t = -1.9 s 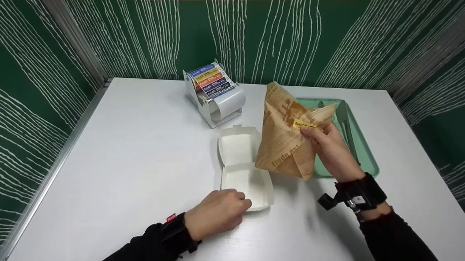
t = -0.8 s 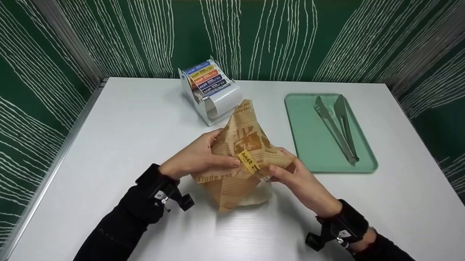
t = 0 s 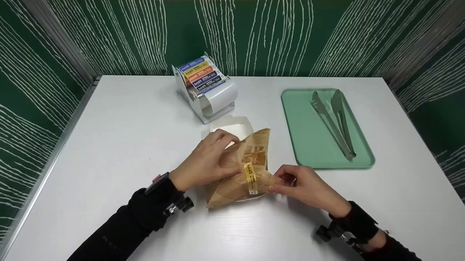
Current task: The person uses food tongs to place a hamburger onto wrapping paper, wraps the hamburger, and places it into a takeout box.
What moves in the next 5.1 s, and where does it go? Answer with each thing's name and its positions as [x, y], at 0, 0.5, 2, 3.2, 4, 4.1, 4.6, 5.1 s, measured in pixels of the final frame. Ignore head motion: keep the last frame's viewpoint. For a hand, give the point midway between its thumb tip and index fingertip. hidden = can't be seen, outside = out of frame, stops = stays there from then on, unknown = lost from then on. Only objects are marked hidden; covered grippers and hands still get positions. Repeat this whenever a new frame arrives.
left hand: [252, 158] [249, 178] [250, 179] [254, 179] [256, 180] [256, 178] [237, 180] [234, 189]
right hand: [281, 187] [271, 186] [267, 163] [267, 163] [261, 161] [261, 163] [259, 168] [259, 169]

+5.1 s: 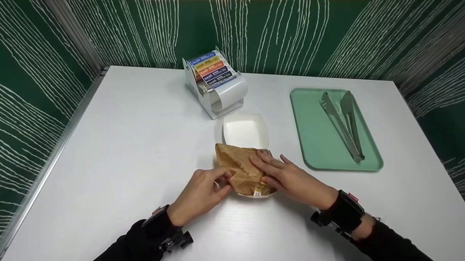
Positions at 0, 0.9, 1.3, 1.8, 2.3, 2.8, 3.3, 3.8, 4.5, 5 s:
left hand: [242, 186] [248, 182] [244, 188] [246, 184] [230, 157] [244, 161] [243, 165] [244, 163] [245, 164] [252, 183]
right hand: [267, 166] [267, 167] [265, 168] [266, 174] [265, 175] [265, 175] [264, 175] [264, 180] [258, 179] [258, 177]

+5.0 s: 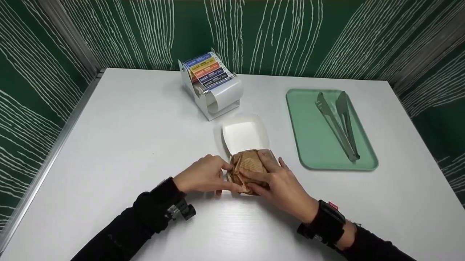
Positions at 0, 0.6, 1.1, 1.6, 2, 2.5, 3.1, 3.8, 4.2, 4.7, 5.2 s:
left hand: [249, 184] [246, 184] [244, 177] [242, 179] [240, 177] [239, 169] [239, 173] [233, 171] [236, 176] [236, 175] [232, 137]
right hand: [255, 178] [262, 168] [274, 174] [277, 181] [278, 178] [282, 175] [279, 179] [277, 179] [274, 176] [271, 178] [272, 179]

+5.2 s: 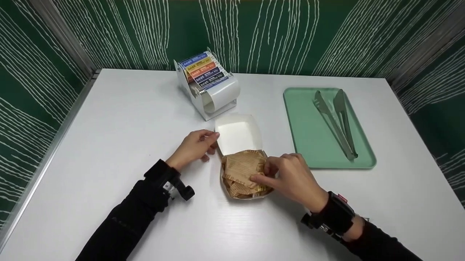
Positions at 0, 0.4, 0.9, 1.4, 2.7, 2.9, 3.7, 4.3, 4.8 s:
hamburger wrapped in brown paper: [246, 173] [245, 173] [247, 184] hidden hidden hidden hidden hidden hidden
red and white clamshell takeout box: [242, 154] [245, 154] [247, 169] [249, 169] [243, 163] stops
left hand: [229, 137] [237, 125] [246, 172] [249, 177] [245, 165] [245, 164] [243, 162] stops
right hand: [269, 179] [268, 179] [281, 176] [271, 173] [269, 165] [259, 164] [255, 165] [254, 165] [258, 162]

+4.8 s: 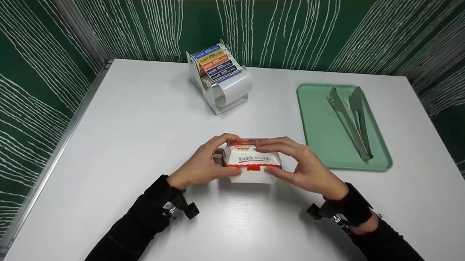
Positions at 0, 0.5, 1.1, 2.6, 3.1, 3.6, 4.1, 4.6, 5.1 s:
red and white clamshell takeout box: [253, 161] [254, 162] [256, 161] [254, 162] [255, 161] [258, 159] [257, 161] [257, 156] [254, 148]
left hand: [252, 156] [253, 155] [254, 154] [254, 156] [253, 154] [254, 156] [253, 158] [254, 153] [249, 146]
right hand: [270, 159] [274, 155] [274, 154] [271, 163] [267, 173] [271, 172] [266, 167] [268, 166] [284, 155]

